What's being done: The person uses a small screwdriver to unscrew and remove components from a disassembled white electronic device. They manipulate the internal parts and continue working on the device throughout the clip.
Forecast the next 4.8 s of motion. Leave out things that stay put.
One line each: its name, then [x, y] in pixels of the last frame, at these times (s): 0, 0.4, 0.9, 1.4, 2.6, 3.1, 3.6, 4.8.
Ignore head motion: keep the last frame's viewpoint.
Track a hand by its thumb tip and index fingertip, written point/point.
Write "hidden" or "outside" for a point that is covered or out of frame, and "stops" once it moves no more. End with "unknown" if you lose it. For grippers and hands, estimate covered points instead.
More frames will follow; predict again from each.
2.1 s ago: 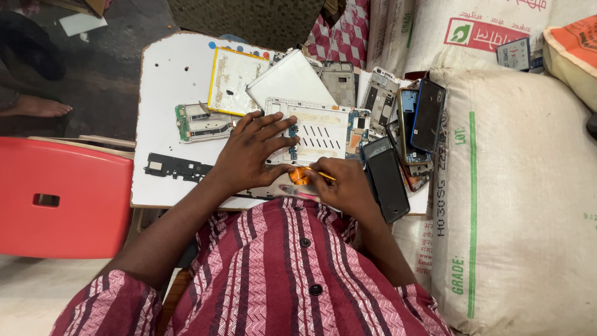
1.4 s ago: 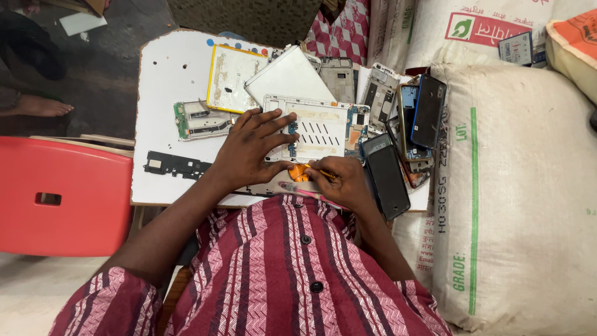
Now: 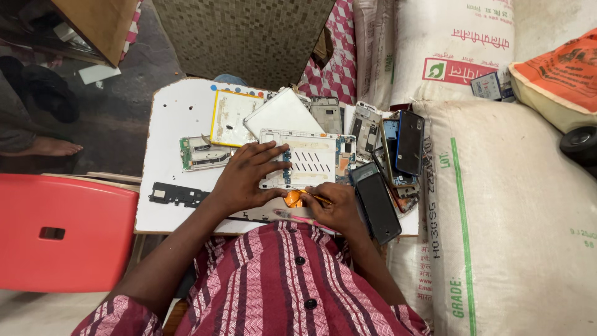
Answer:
small orange screwdriver: [315, 197] [312, 195] [315, 195] [316, 194] [316, 188] [318, 177] [314, 173] [312, 174]
left hand: [285, 195]/[289, 165] [284, 194]/[288, 177] [286, 197]/[287, 186] [288, 196]/[288, 186] [289, 196]/[285, 187] [288, 197]/[285, 190] [286, 194]/[280, 189] [285, 190]/[285, 181]
right hand: [304, 198]/[309, 195] [302, 196]/[309, 194] [305, 198]/[309, 194] [306, 196]/[309, 194] [309, 193]/[311, 189] [319, 185]/[319, 179] [313, 179]/[314, 174] [311, 181]/[313, 176]

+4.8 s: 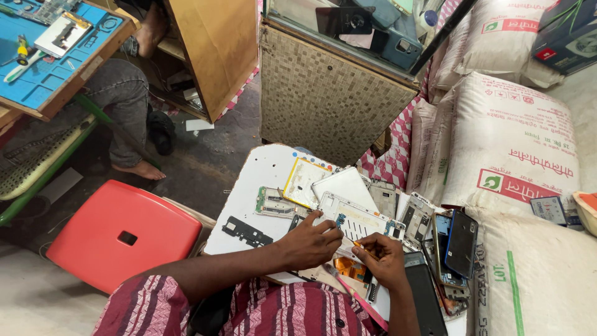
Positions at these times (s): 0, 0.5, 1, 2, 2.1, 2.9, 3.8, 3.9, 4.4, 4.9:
small orange screwdriver: [358, 245] [358, 245] [358, 246] [358, 245] [358, 246] [357, 248] [356, 245] [354, 245] [352, 255] [352, 255]
right hand: [355, 251]/[358, 246] [355, 250]/[358, 246] [354, 251]/[358, 246] [353, 250]/[358, 246] [353, 250]/[357, 245] [352, 251]/[356, 246] [351, 249]/[355, 246] [350, 247]/[353, 245] [349, 261]/[348, 250] [349, 261]/[349, 251]

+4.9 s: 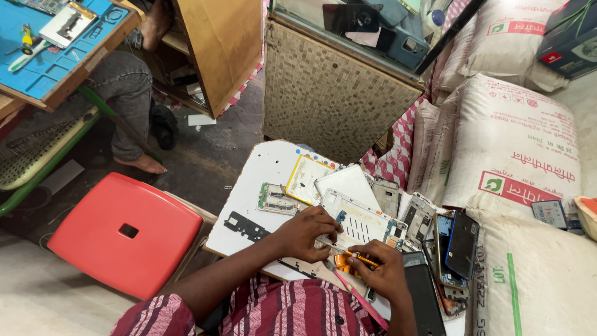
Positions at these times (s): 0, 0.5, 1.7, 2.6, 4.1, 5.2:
right hand: [351, 261]/[351, 251] [350, 258]/[351, 250] [347, 257]/[346, 249] [350, 256]/[350, 251] [353, 254]/[354, 251] [343, 252]/[351, 253]

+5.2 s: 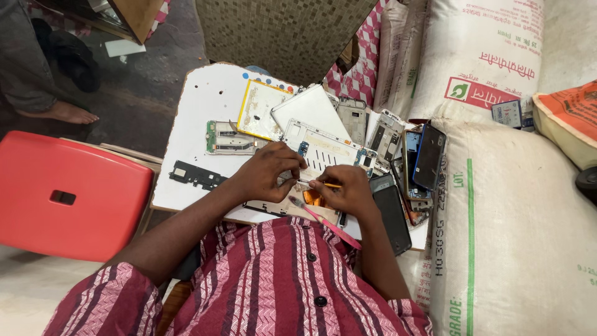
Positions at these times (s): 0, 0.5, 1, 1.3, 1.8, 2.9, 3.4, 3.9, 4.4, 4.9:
small orange screwdriver: [323, 185] [324, 184] [317, 181] [311, 181] [309, 181] [308, 181] [308, 182] [308, 181] hidden hidden
right hand: [311, 185]/[320, 184] [313, 186]/[324, 184] [319, 170]/[321, 166] [310, 180]/[327, 184] [309, 178]/[333, 184] [309, 182]/[332, 184] [309, 182]/[332, 185] [309, 183]/[333, 186] [317, 174]/[339, 183] [314, 177]/[337, 182]

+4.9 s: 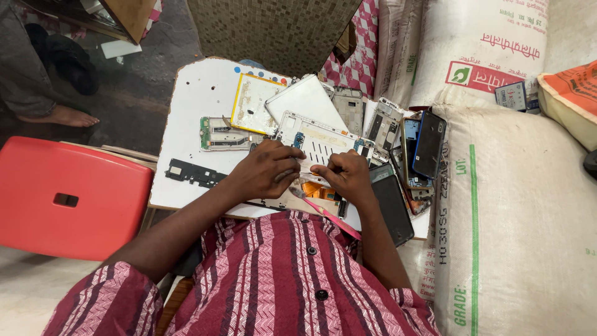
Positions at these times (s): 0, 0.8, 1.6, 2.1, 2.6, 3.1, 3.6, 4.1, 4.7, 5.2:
small blue circuit board: [298, 141] [298, 141] [304, 140] [303, 137] [300, 135] [291, 130] stops
left hand: [294, 176]/[295, 171] [291, 176]/[297, 167] [289, 174]/[299, 159] [289, 170]/[299, 153] [291, 166]/[296, 151] [290, 168]/[296, 160] [293, 168]/[295, 162] [290, 167]/[294, 154] stops
right hand: [312, 171]/[336, 176] [326, 160]/[342, 173] [314, 164]/[325, 173] stops

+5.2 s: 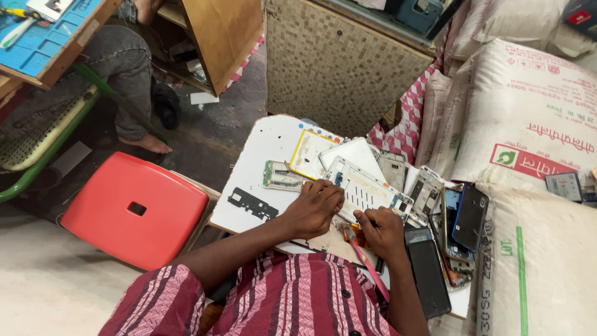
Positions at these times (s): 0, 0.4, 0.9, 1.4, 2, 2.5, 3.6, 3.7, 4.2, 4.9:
small orange screwdriver: hidden hidden hidden hidden hidden hidden [354, 224] [354, 223] [361, 227] [373, 218]
small blue circuit board: [339, 178] [337, 178] [338, 177] [337, 177] [334, 194] [332, 200] [333, 200] [334, 195] [324, 196] [320, 201]
left hand: [332, 211]/[339, 203] [332, 211]/[337, 203] [333, 207]/[337, 201] [333, 205]/[336, 200] [334, 202]/[333, 198] [303, 198]/[303, 193] [336, 197]/[329, 173] [337, 209]/[331, 173] [325, 206]/[328, 176] [320, 207]/[322, 192]
right hand: [355, 213]/[370, 228] [355, 212]/[369, 226] [357, 212]/[367, 226] [356, 212]/[367, 226] [357, 213]/[372, 228] [359, 212]/[373, 228] [357, 224]/[373, 230] [358, 221]/[371, 230] [365, 217]/[376, 226] [377, 208]/[379, 221]

